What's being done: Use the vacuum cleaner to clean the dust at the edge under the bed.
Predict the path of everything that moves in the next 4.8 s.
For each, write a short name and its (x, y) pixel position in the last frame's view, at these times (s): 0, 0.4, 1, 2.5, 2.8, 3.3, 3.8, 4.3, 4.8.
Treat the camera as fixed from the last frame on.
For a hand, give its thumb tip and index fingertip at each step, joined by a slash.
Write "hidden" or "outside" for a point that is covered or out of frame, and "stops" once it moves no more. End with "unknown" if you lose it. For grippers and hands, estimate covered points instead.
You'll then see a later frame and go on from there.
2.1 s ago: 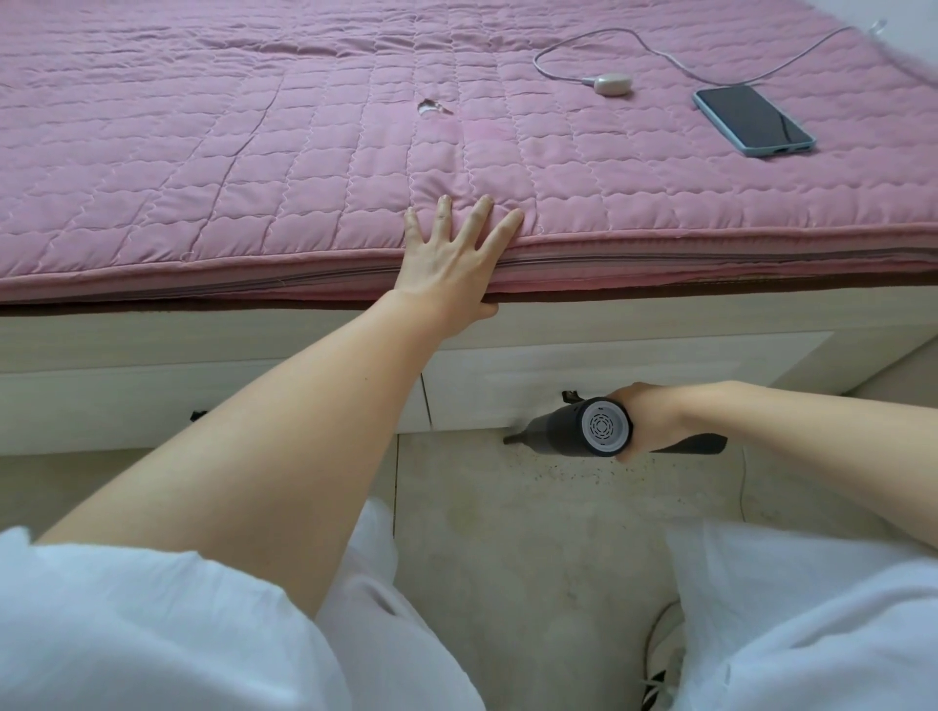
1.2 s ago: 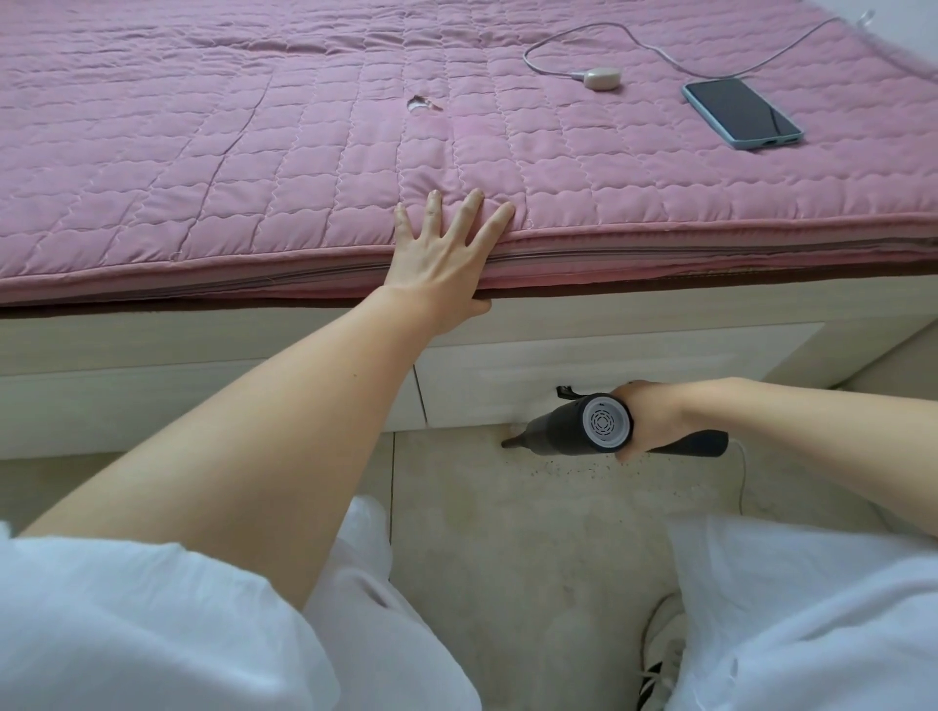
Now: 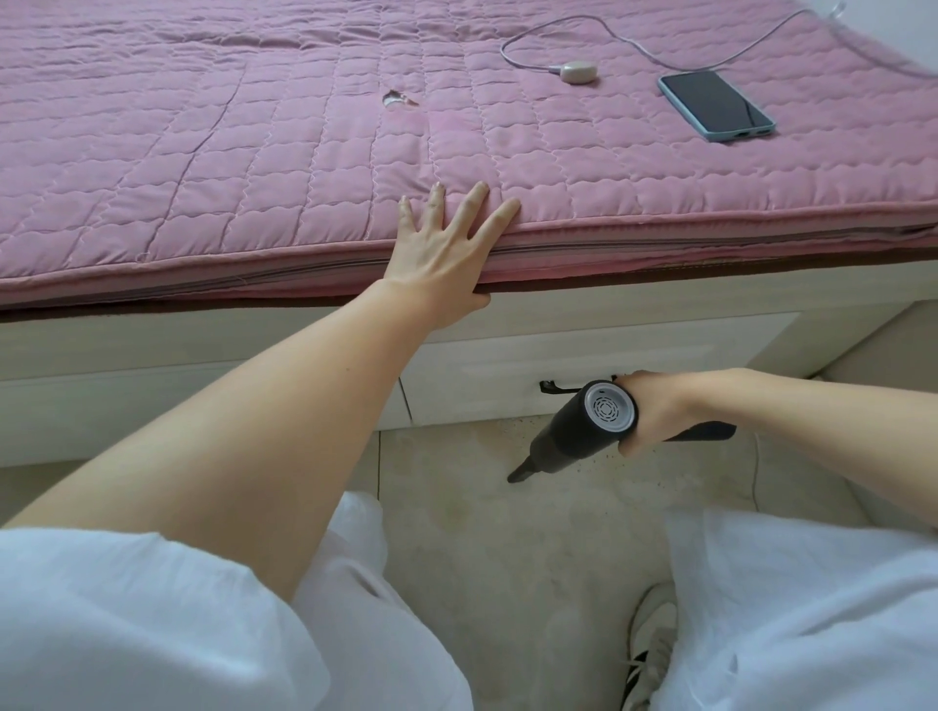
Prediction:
black handheld vacuum cleaner: (585, 425) (599, 433) (618, 477) (619, 421) (603, 412) (588, 413) (575, 417) (568, 426) (601, 414)
left hand: (485, 293)/(508, 191) (493, 293)/(517, 193) (492, 294)/(515, 194) (498, 297)/(528, 194) (498, 297)/(528, 192) (499, 296)/(528, 192) (498, 297)/(528, 192) (516, 292)/(548, 194) (518, 287)/(556, 194)
right hand: (624, 446)/(607, 419) (641, 456)/(618, 427) (664, 490)/(627, 466) (662, 445)/(652, 418) (646, 436)/(633, 410) (623, 438)/(597, 407) (610, 442)/(586, 412) (598, 447)/(578, 417) (625, 442)/(610, 407)

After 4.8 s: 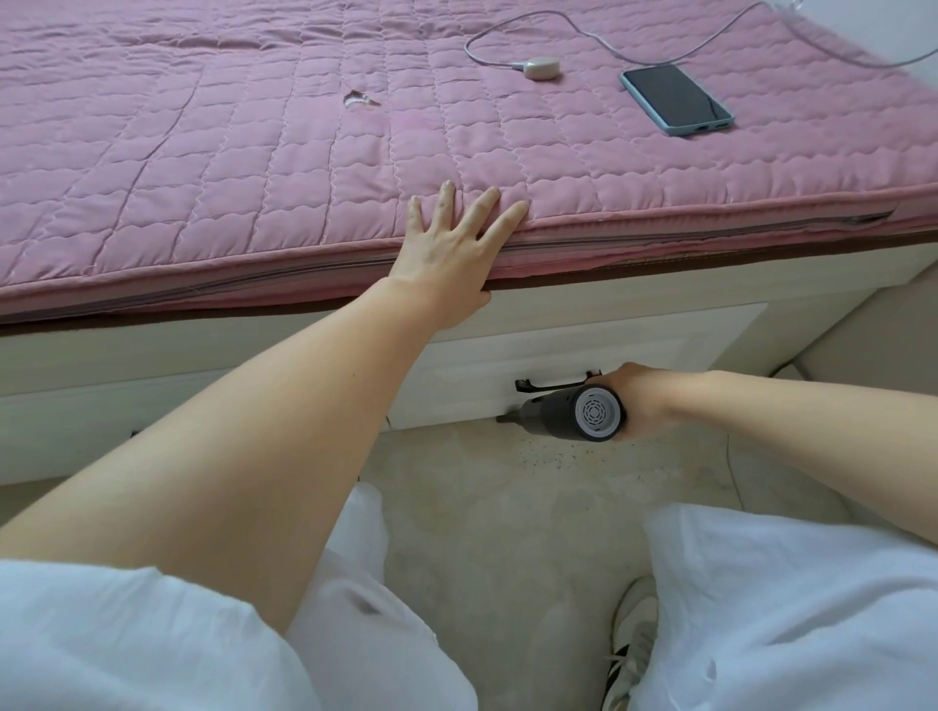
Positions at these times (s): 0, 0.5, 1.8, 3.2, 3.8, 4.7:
black handheld vacuum cleaner: (573, 412) (580, 412) (569, 411) (613, 396) (643, 412) (632, 434)
left hand: (484, 287)/(516, 193) (478, 277)/(516, 191) (489, 285)/(517, 189) (565, 282)/(593, 194) (559, 274)/(594, 190) (552, 274)/(595, 192)
right hand: (597, 439)/(583, 404) (616, 438)/(597, 406) (614, 433)/(593, 406) (653, 416)/(635, 394) (682, 426)/(672, 408) (671, 452)/(637, 429)

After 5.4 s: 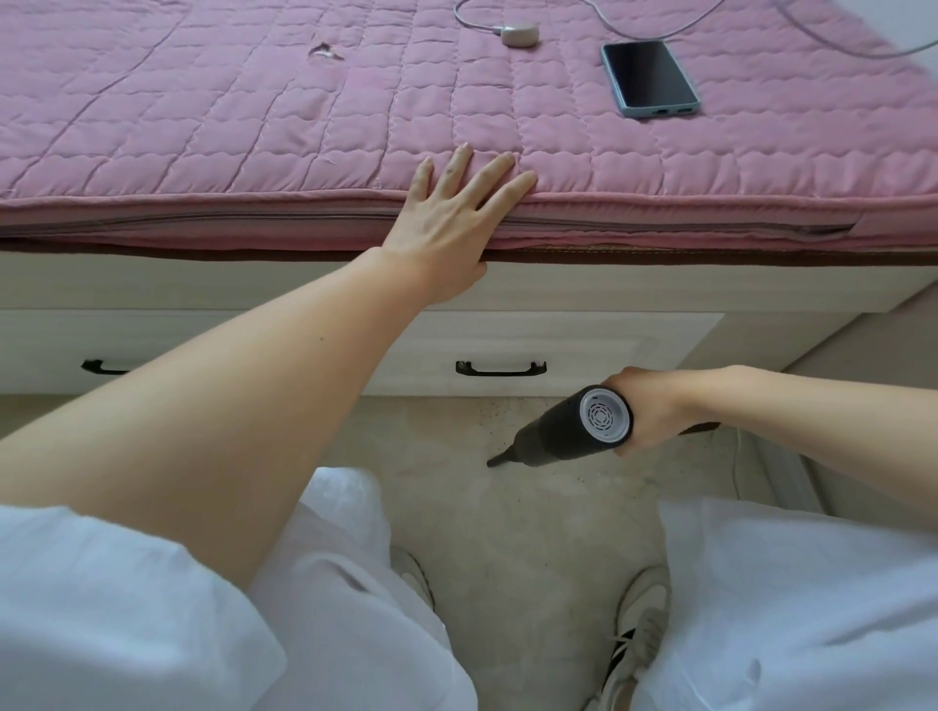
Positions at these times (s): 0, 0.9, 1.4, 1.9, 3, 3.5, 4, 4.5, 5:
black handheld vacuum cleaner: (577, 427) (558, 413) (550, 409) (548, 406) (570, 408) (587, 402) (590, 408) (609, 427) (614, 440)
left hand: (474, 253)/(524, 161) (483, 251)/(532, 158) (487, 251)/(531, 159) (489, 255)/(534, 159) (502, 258)/(546, 157) (503, 259)/(547, 159) (503, 258)/(547, 158) (517, 260)/(560, 157) (527, 261)/(574, 157)
right hand: (615, 446)/(602, 425) (586, 440)/(571, 412) (581, 436)/(563, 408) (577, 434)/(564, 405) (605, 436)/(583, 408) (622, 429)/(615, 406) (625, 432)/(619, 409) (648, 449)/(643, 427) (654, 459)/(644, 438)

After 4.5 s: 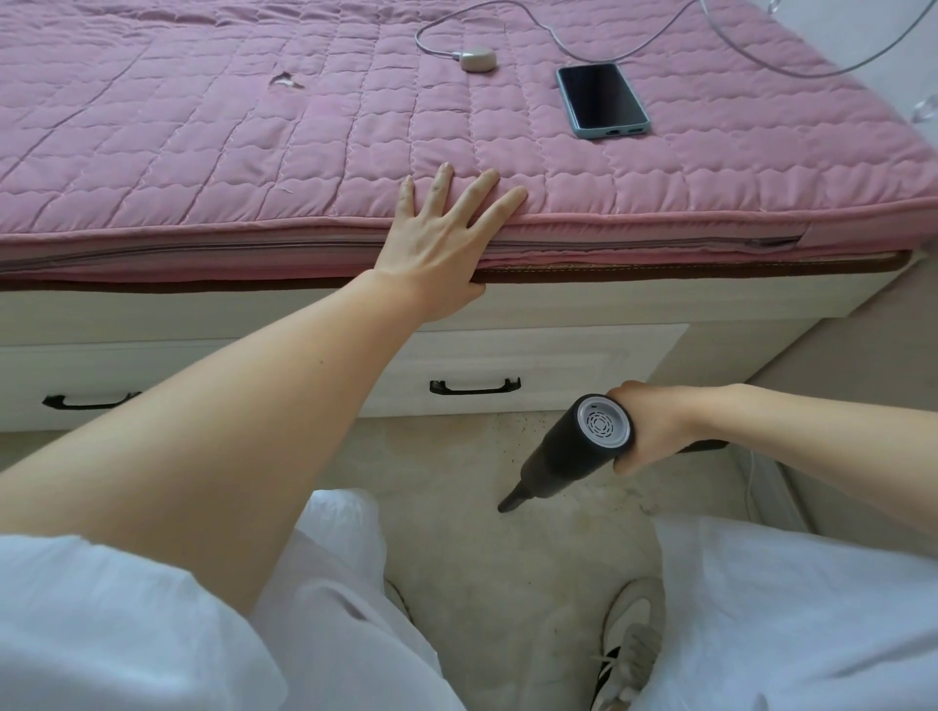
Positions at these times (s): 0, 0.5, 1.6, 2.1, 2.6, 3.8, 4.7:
black handheld vacuum cleaner: (579, 443) (584, 456) (604, 452) (614, 442) (607, 427) (598, 418) (566, 413)
left hand: (479, 281)/(514, 179) (489, 281)/(528, 179) (519, 281)/(561, 179) stops
right hand: (617, 463)/(612, 441) (624, 474)/(614, 452) (644, 471)/(633, 448) (653, 458)/(649, 438) (643, 448)/(634, 426) (635, 443)/(633, 426) (596, 441)/(576, 413)

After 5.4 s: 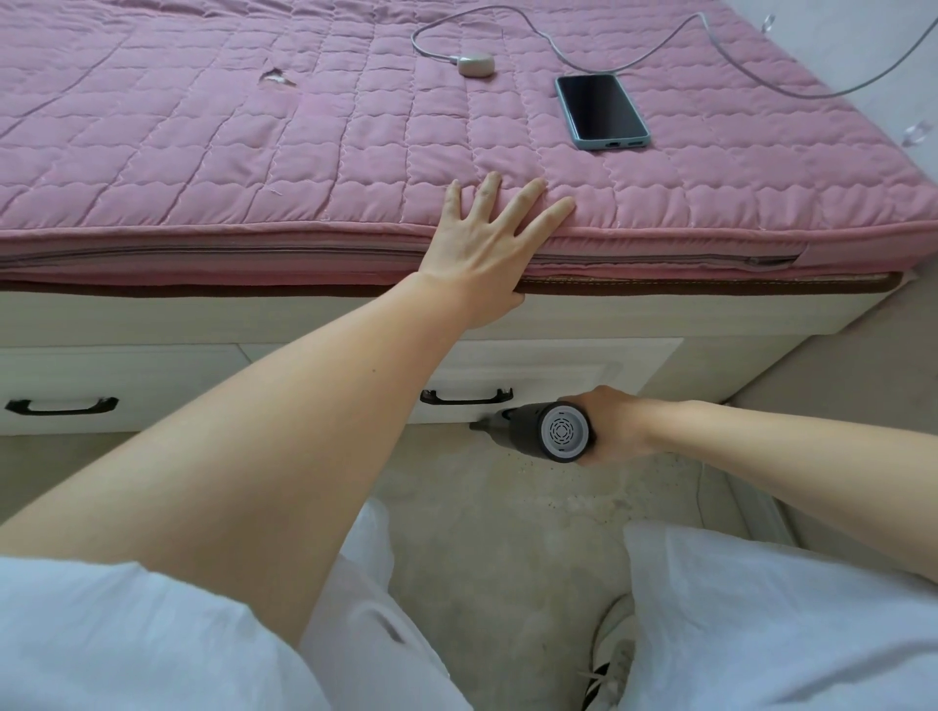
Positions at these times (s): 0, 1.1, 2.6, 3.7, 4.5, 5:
black handheld vacuum cleaner: (542, 430) (587, 429) (624, 442) (610, 441) (640, 453) (654, 466)
left hand: (515, 289)/(562, 188) (511, 285)/(570, 191) (570, 293)/(611, 189) stops
right hand: (573, 460)/(555, 429) (617, 466)/(600, 430) (659, 478)/(649, 452) (642, 469)/(632, 444) (678, 482)/(672, 460) (699, 491)/(689, 472)

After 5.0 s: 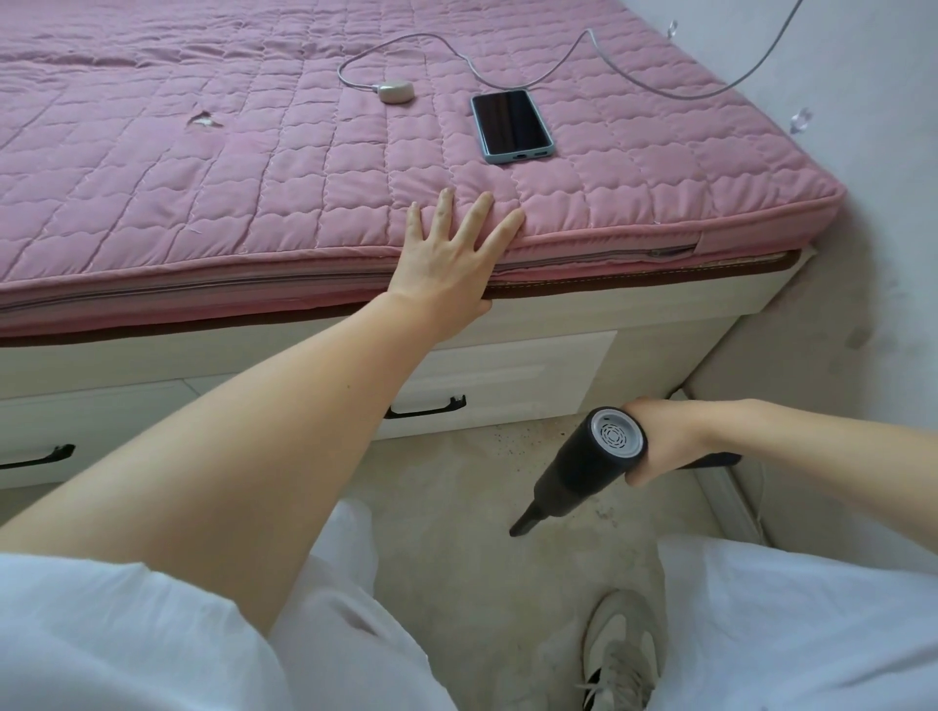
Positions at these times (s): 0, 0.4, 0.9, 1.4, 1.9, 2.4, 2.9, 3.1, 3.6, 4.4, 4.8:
black handheld vacuum cleaner: (591, 456) (607, 443) (621, 450) (602, 432) (577, 417) (570, 420) (588, 420) (594, 423) (614, 438) (605, 443) (639, 451)
left hand: (489, 296)/(513, 199) (484, 294)/(511, 203) (502, 298)/(528, 200) (510, 298)/(536, 199) (511, 297)/(536, 198) (511, 297)/(537, 198) (514, 297)/(537, 199) (515, 296)/(538, 198) (515, 300)/(537, 200) (519, 291)/(543, 194) (527, 296)/(554, 196)
right hand: (632, 476)/(624, 458) (643, 470)/(643, 448) (662, 473)/(657, 452) (636, 458)/(635, 438) (606, 442)/(597, 424) (600, 446)/(581, 421) (616, 450)/(599, 421) (623, 451)/(608, 423) (654, 464)/(637, 441) (639, 467)/(622, 442) (682, 480)/(661, 450)

